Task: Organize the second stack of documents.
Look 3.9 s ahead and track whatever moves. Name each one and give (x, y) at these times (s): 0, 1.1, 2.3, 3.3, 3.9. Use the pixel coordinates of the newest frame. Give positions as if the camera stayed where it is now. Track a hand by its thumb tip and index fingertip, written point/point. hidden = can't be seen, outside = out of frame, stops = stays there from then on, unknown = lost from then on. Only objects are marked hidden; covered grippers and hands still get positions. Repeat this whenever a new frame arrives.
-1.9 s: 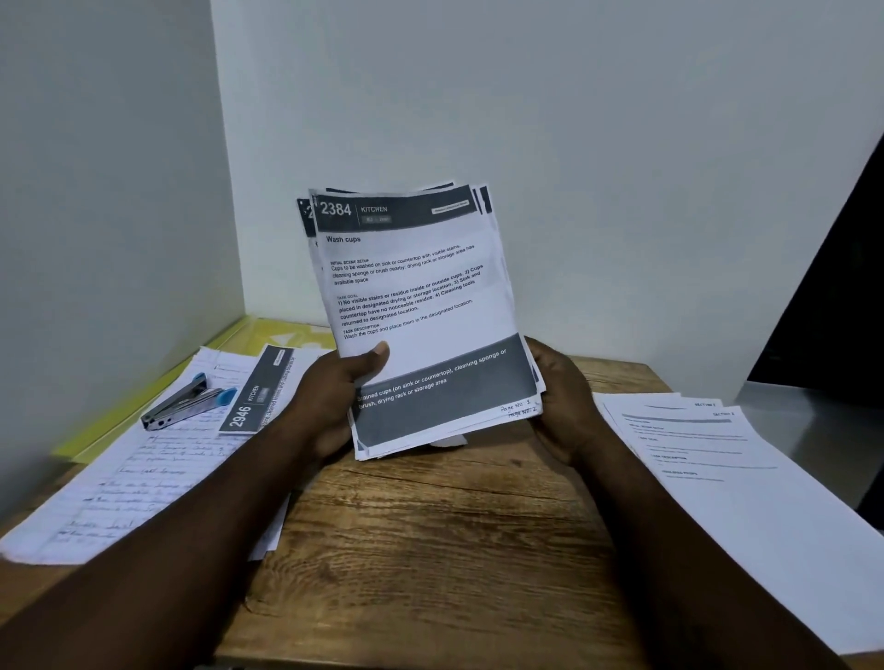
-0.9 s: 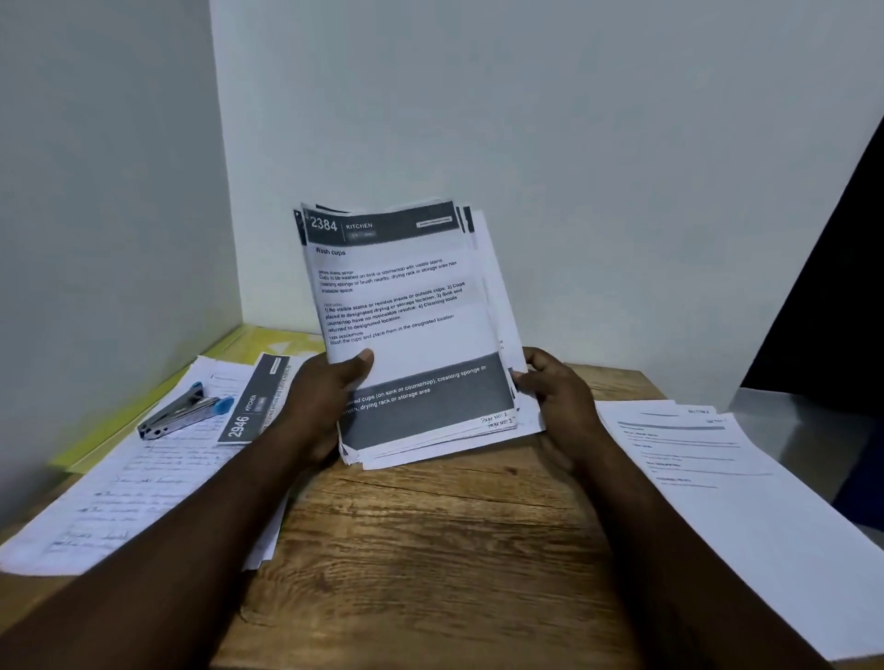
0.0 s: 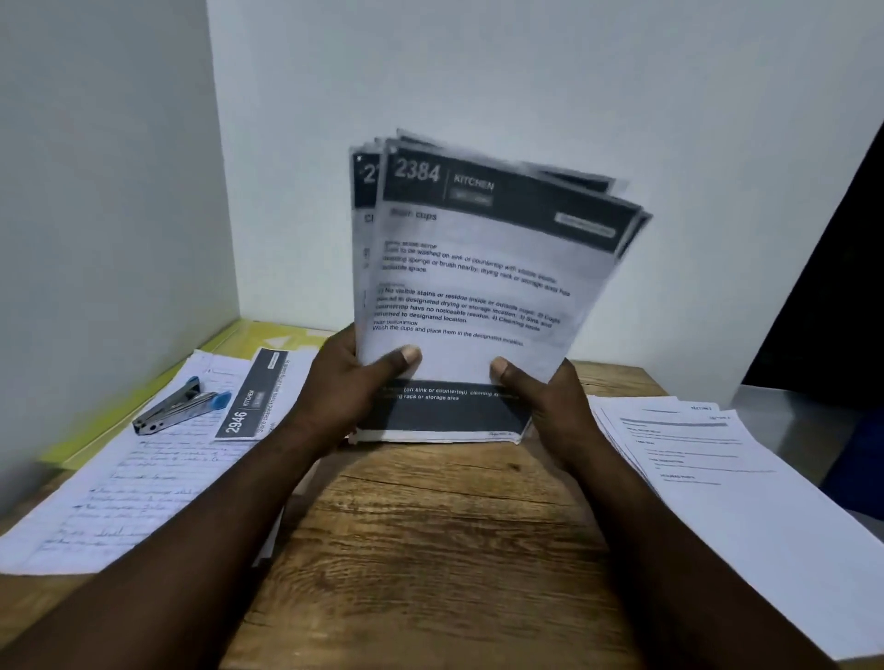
stack of printed documents: (477, 293) (456, 306) (414, 312) (339, 306) (356, 317)
printed sheet numbered 2946: (274, 394) (274, 394) (274, 394) (417, 437) (432, 448)
left hand: (412, 352)/(412, 329) (417, 385)/(412, 375) (369, 349)/(370, 344) (318, 336)/(307, 345) (329, 347)/(324, 348)
right hand: (497, 365)/(499, 344) (468, 405)/(472, 386) (522, 338)/(479, 356) (468, 418)/(478, 413) (535, 399)/(516, 383)

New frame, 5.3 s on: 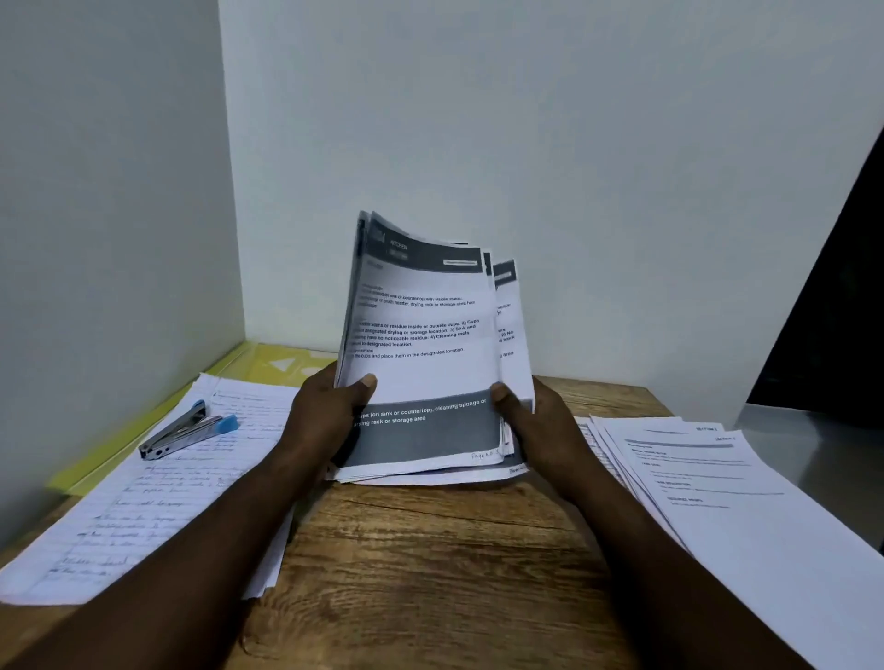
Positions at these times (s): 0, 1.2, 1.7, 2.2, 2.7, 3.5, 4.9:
stack of printed documents: (425, 352) (475, 338) (477, 314) (459, 338) (451, 361) (445, 409) (447, 480)
left hand: (371, 376)/(376, 367) (422, 392)/(424, 386) (421, 395)/(423, 392) (413, 407)/(413, 403) (400, 383)/(417, 380) (383, 364)/(412, 380) (330, 327)/(370, 351)
right hand: (493, 377)/(484, 378) (483, 392)/(490, 378) (486, 398)/(491, 385) (481, 404)/(481, 401) (494, 405)/(487, 400) (494, 419)/(480, 409) (484, 437)/(461, 440)

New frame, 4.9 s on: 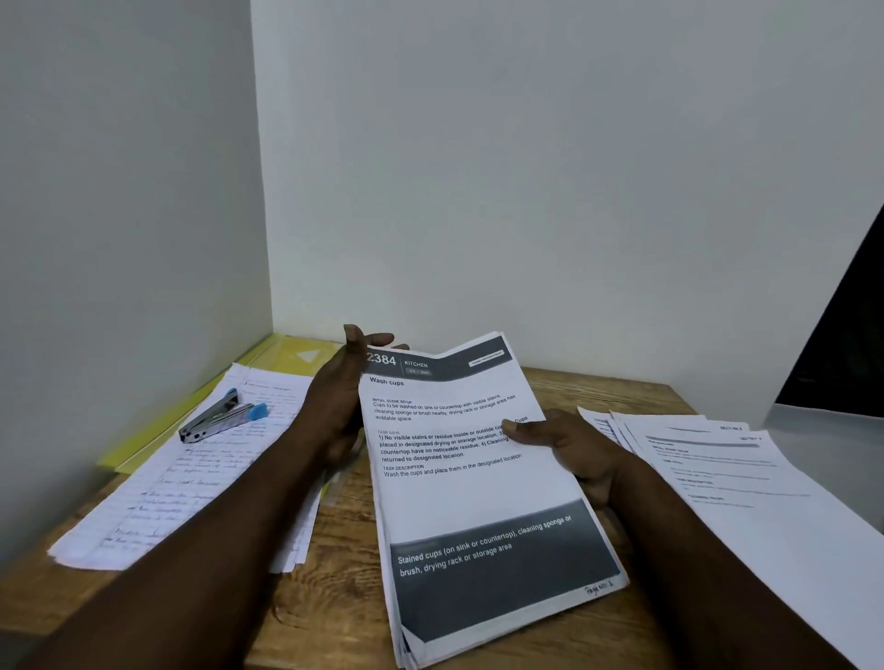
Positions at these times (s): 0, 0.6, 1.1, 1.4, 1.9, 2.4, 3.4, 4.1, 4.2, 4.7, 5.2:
stack of printed documents: (467, 470) (476, 482) (480, 476) (487, 487) (482, 487) (471, 473) (478, 426) (514, 406) (515, 406) stops
left hand: (356, 320)/(393, 343) (369, 330)/(401, 365) (436, 423)/(451, 409) (448, 433)/(458, 417) (448, 435)/(458, 419) (430, 377)/(440, 392) (429, 425)/(443, 411) (425, 445)/(430, 432) (415, 446)/(424, 434) (411, 431)/(416, 434) (409, 421)/(416, 427)
right hand: (504, 429)/(481, 432) (506, 433)/(487, 426) (535, 392)/(518, 383) (547, 374)/(533, 364) (545, 389)/(536, 377) (516, 421)/(501, 404) (515, 418)/(501, 401) (542, 407)/(540, 386) (545, 406)/(543, 385) (548, 410)/(548, 389) (550, 409)/(550, 388)

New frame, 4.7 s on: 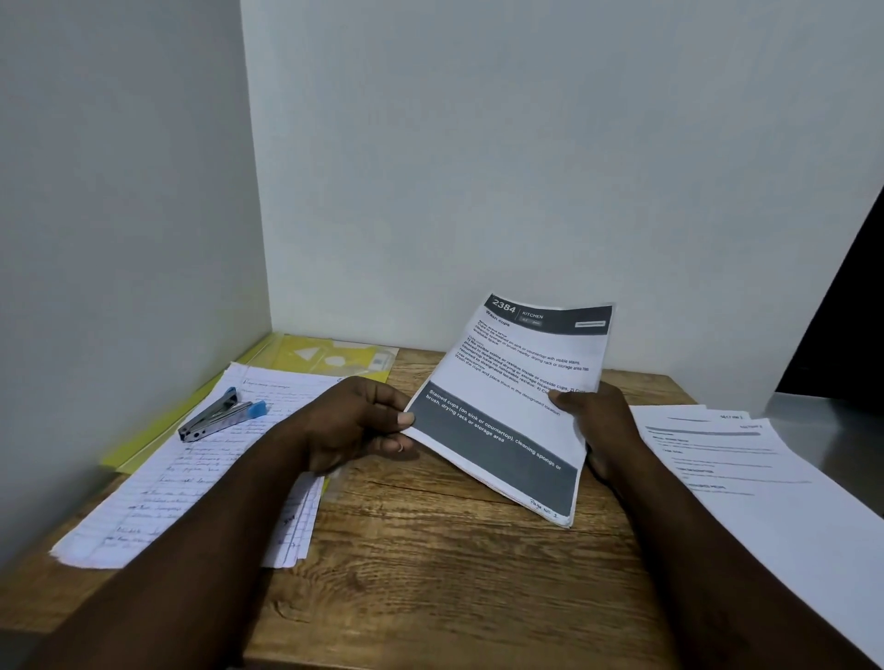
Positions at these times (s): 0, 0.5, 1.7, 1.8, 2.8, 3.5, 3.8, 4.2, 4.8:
stack of printed documents: (519, 402) (519, 403) (519, 399) (520, 399) (467, 444) stops
left hand: (411, 426)/(416, 429) (408, 416)/(416, 422) (424, 390)/(416, 395) (415, 406)/(417, 392) (411, 377)/(428, 381) (414, 394)/(426, 381) (407, 391)/(422, 385) (414, 390)/(435, 390) (416, 397)/(432, 391)
right hand: (547, 403)/(547, 381) (550, 402)/(550, 380) (549, 400)/(547, 380) (549, 400)/(547, 379) (503, 434)/(487, 412) (503, 433)/(483, 412) (503, 434)/(482, 411) (501, 432)/(484, 411) (510, 405)/(489, 404)

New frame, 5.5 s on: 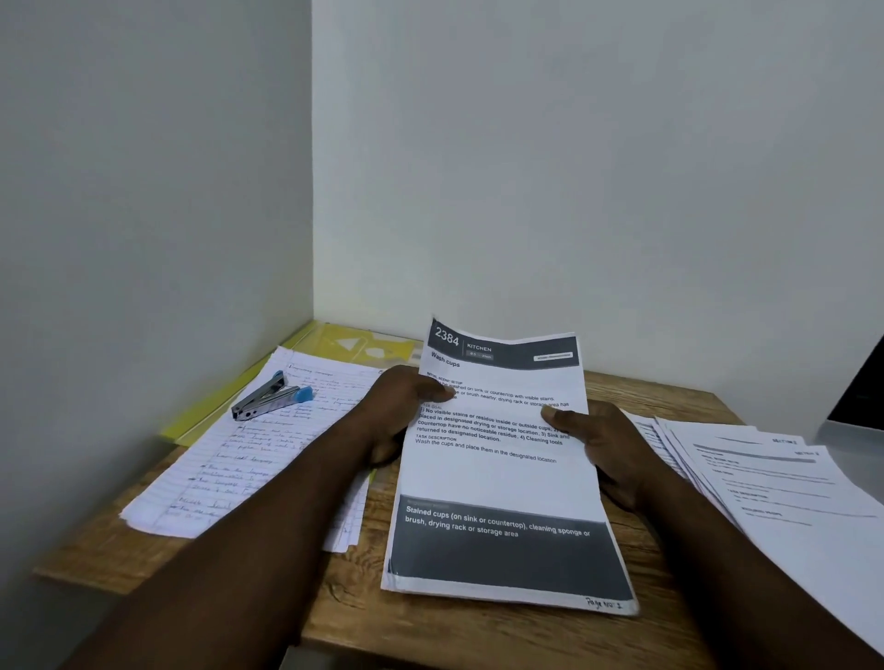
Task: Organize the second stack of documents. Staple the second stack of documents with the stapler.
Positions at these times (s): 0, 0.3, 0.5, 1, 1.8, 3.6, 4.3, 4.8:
stack of printed documents: (500, 449) (507, 449) (508, 448) (501, 449) (501, 446) (392, 395) (446, 429) (486, 411)
silver and blue stapler: (269, 398) (269, 398) (269, 398) (269, 398) (269, 398) hidden hidden (319, 381)
left hand: (449, 404)/(465, 397) (461, 382)/(470, 391) (456, 387)/(464, 390) (453, 384)/(463, 391) (454, 387)/(466, 389) (334, 352)/(343, 352) (315, 341)/(298, 369) (314, 377)/(306, 384)
right hand: (546, 416)/(532, 408) (545, 414)/(531, 406) (547, 412)/(532, 405) (541, 411)/(526, 405) (547, 395)/(524, 401) (487, 403)/(483, 429) (488, 422)/(469, 409) (529, 407)/(512, 395)

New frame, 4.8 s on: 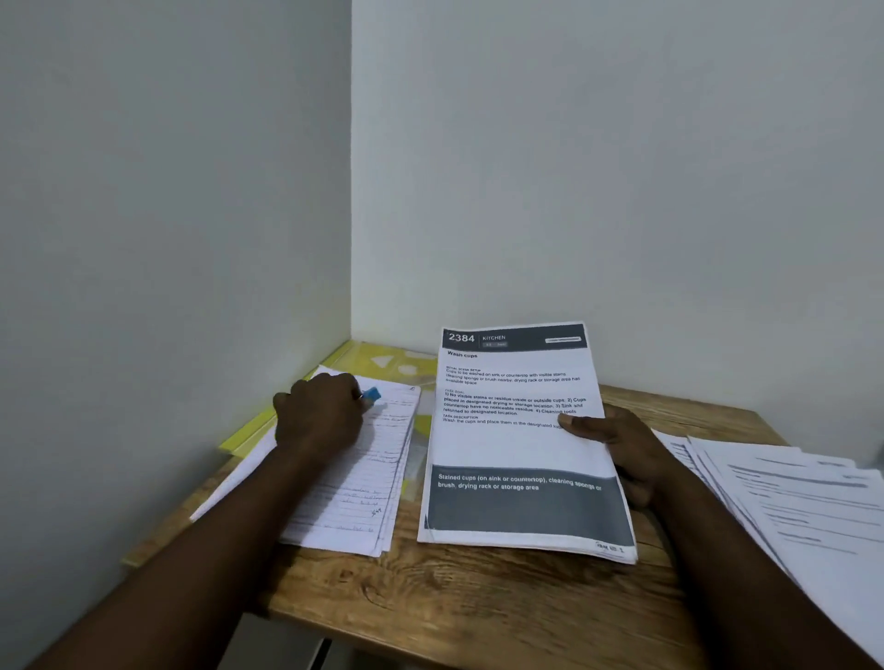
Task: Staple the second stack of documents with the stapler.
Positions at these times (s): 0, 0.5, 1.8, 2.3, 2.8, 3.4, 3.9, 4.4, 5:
stack of printed documents: (519, 428) (570, 414) (561, 429) (557, 430) (548, 437) (544, 448) (542, 449) stops
silver and blue stapler: (365, 398) (467, 396) (432, 385) (430, 384) (439, 384) (430, 373) (438, 386) (428, 378) (429, 378)
left hand: (360, 394)/(353, 400) (470, 397)/(465, 410) (426, 357)/(444, 377) (422, 383)/(433, 375) (444, 375)/(454, 382) (436, 358)/(444, 370) (447, 371)/(445, 383) (435, 365)/(439, 379) (437, 361)/(435, 380)
right hand: (561, 426)/(545, 413) (611, 414)/(594, 396) (604, 427)/(580, 412) (598, 428)/(578, 412) (589, 432)/(568, 417) (587, 438)/(565, 425) stops

